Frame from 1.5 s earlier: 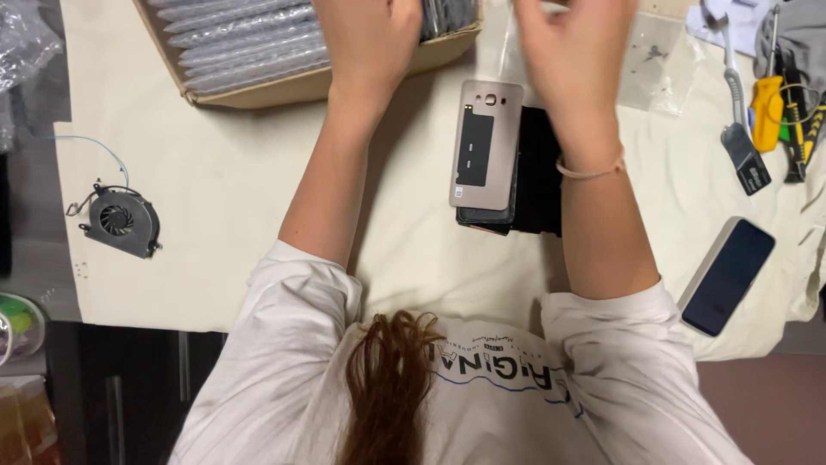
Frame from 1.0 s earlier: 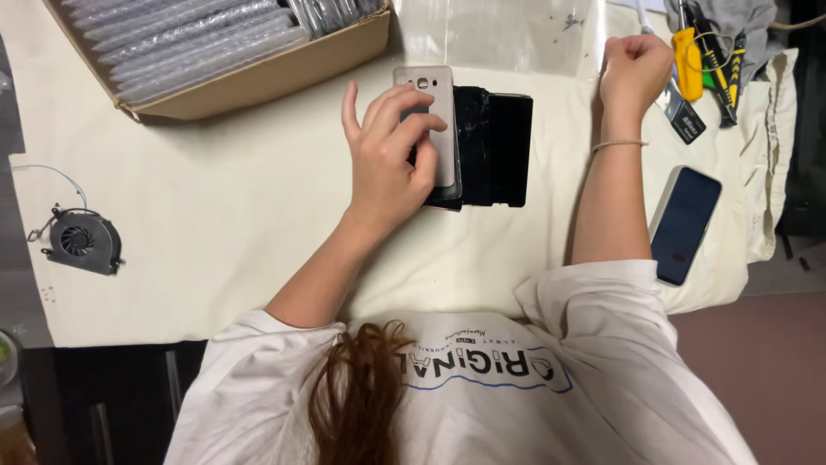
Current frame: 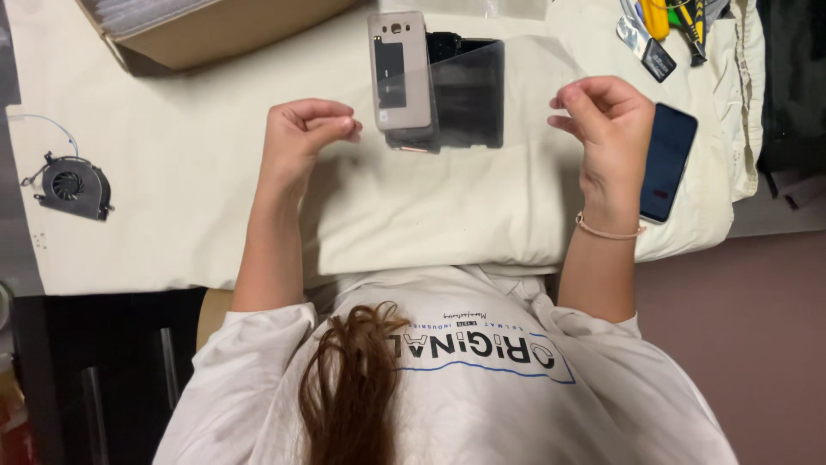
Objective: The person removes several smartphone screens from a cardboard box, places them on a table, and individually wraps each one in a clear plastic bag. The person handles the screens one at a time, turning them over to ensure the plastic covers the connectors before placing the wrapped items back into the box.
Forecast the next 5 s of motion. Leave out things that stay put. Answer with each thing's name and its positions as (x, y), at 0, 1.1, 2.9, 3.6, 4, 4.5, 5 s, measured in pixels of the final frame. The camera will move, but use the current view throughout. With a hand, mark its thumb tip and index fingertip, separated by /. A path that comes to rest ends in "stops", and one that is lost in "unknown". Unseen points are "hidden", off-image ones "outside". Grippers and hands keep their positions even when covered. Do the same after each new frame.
stacked gold and gray phone back covers: (400, 71) (408, 75) hidden (477, 63) (529, 74) (614, 97) (582, 97)
clear plastic bag: (465, 97) (410, 124) (410, 124) (410, 124) (410, 124) (410, 124) (419, 113)
left hand: (355, 124)/(352, 115) (380, 74)/(379, 83) unknown
right hand: (566, 86)/(569, 92) (428, 67)/(436, 76) outside (505, 49)/(521, 4) (551, 76)/(562, 49) (631, 112)/(649, 86) (602, 105)/(610, 82)

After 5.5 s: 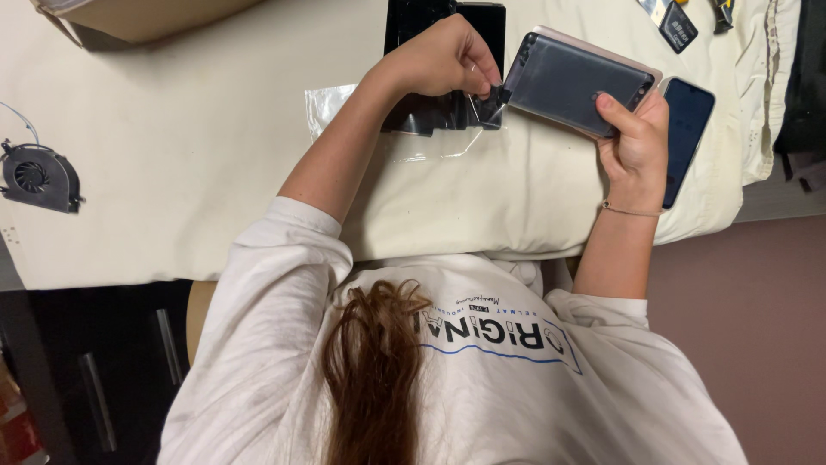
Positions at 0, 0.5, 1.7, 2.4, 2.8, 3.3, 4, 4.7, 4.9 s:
stacked gold and gray phone back covers: (581, 81) (576, 84) (565, 113) (517, 109) (509, 101) (505, 101) (510, 78) (481, 91) (476, 87)
clear plastic bag: (407, 123) (408, 124) (416, 109) (410, 107) (420, 98) (453, 127) (382, 77) (450, 87) (451, 83)
left hand: (484, 90)/(496, 88) (495, 92)/(496, 96) (500, 90)/(515, 87) (519, 87)/(529, 48) (501, 108)/(516, 86) (470, 109)/(482, 106) (390, 51)/(465, 51) (388, 23)/(491, 35) (386, 22)/(487, 34)
right hand: (597, 95)/(608, 68) (590, 98)/(601, 68) (574, 120)/(586, 98) (536, 110)/(537, 85) (538, 103)/(533, 85) (555, 100)/(547, 69) (545, 84)/(543, 62) (546, 93)/(542, 80) (551, 90)/(545, 82)

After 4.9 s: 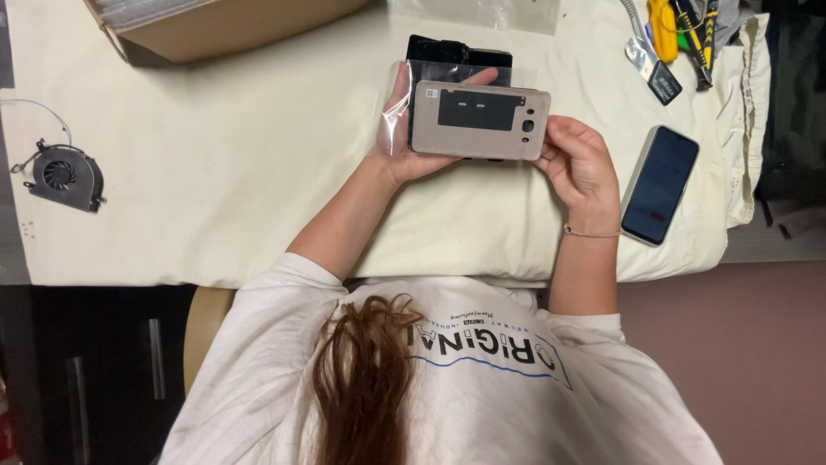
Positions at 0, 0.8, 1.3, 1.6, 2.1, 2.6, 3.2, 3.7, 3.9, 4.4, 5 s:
stacked gold and gray phone back covers: (480, 120) (464, 126) (480, 118) (488, 116) (463, 140) (493, 123) (484, 119) (460, 133) (464, 140) (466, 152) (457, 148)
clear plastic bag: (458, 114) (455, 120) (458, 118) (471, 113) (459, 139) (497, 123) (512, 118) (494, 132) (500, 139) (506, 129) (471, 118)
left hand: (404, 58)/(492, 74) (434, 64)/(520, 84) (417, 67)/(481, 92) (390, 57)/(474, 70) (399, 68)/(476, 68) (383, 84)/(439, 97) (394, 83)/(432, 67) (413, 111)/(436, 60) (420, 135)/(442, 99) (427, 162)/(455, 135) (442, 121)/(461, 112)
right hand: (547, 127)/(542, 120) (530, 138)/(527, 130) (537, 138)/(540, 126) (547, 136)/(554, 117) (530, 136)/(520, 126) (561, 127)/(559, 112) (570, 138)/(560, 120) (557, 152)/(537, 132) (561, 156)/(536, 135) (588, 118)/(557, 102) (564, 131)/(565, 29)

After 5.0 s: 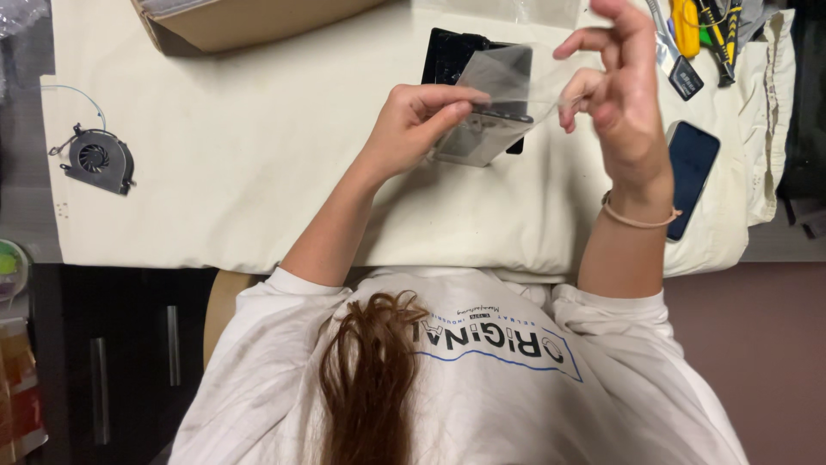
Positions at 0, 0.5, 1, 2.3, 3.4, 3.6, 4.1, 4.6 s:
stacked gold and gray phone back covers: (480, 134) (479, 133) (478, 128) (469, 152) (472, 156) (469, 166) (475, 169) (465, 156)
clear plastic bag: (497, 103) (496, 105) (478, 126) (469, 152) (472, 153) (469, 163) (475, 169) (465, 156)
left hand: (466, 107)/(486, 98) (454, 105)/(467, 94) (440, 95)/(452, 99) (466, 135)/(482, 132) (421, 137)/(429, 135) (421, 148)/(428, 142) (461, 146)/(464, 157) (452, 137)/(451, 153)
right hand: (592, 112)/(594, 14) (532, 101)/(531, 99) (533, 93)/(529, 103) (523, 135)/(515, 140) (527, 155)/(532, 158) (520, 165)/(527, 166) (515, 166)/(518, 161) (481, 170)/(482, 170)

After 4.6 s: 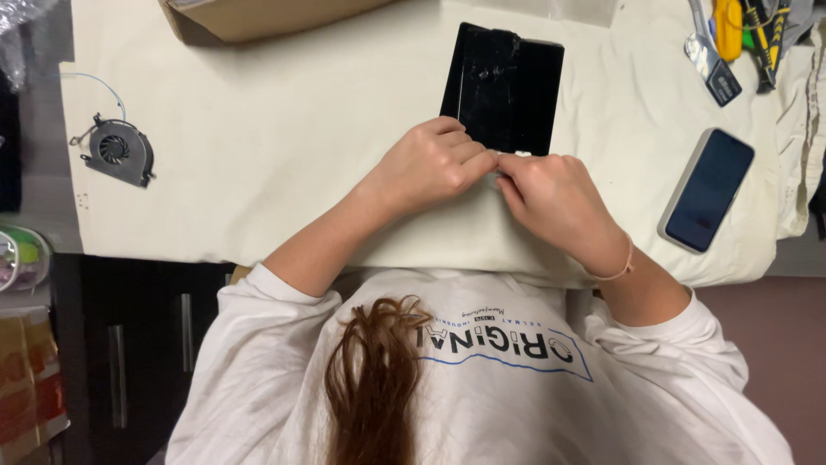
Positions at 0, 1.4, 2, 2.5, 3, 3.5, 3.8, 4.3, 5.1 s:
stacked gold and gray phone back covers: (494, 168) hidden outside outside outside outside hidden hidden hidden
clear plastic bag: (494, 168) hidden outside outside outside outside hidden hidden hidden
clear plastic bag: hidden hidden hidden hidden outside outside (609, 2) (538, 142) (464, 193)
left hand: (480, 146)/(478, 163) (422, 27)/outside (348, 28)/outside (357, 34)/outside (527, 153)/(541, 116) (499, 146)/(505, 112) (480, 133)/(475, 96) (474, 172)/(476, 105) (438, 107)/(434, 86)

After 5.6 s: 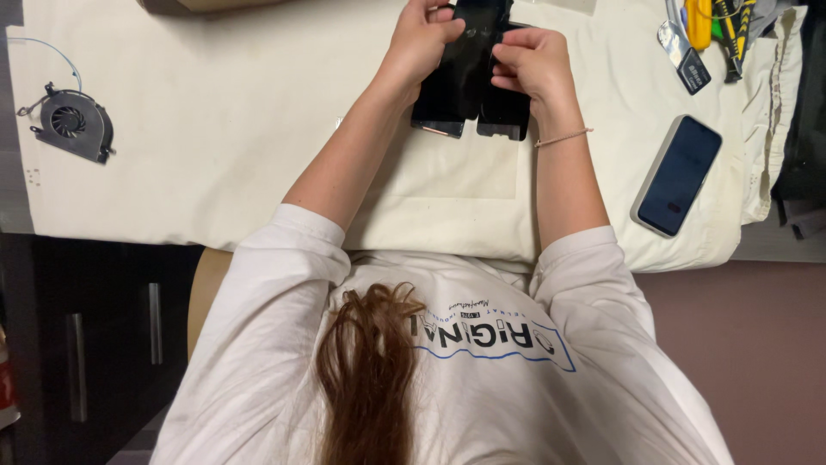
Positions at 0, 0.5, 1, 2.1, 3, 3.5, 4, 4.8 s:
cracked black phone screen: (472, 45) (507, 33) (519, 95) (531, 107) (605, 138) (601, 138) (591, 141) (574, 155)
left hand: (459, 23)/(452, 2) (461, 48)/(466, 39) (475, 103)/(475, 103) (483, 100)/(490, 87) (498, 131)/(495, 134) (513, 146)/(523, 132) (519, 137)/(520, 141) (535, 127)/(540, 127)
right hand: (496, 44)/(502, 39) (526, 45)/(535, 30) (579, 105)/(611, 82) (627, 108)/(598, 80) (629, 145)/(647, 126) (622, 145)/(636, 125) (611, 148)/(619, 131) (593, 156)/(606, 139)

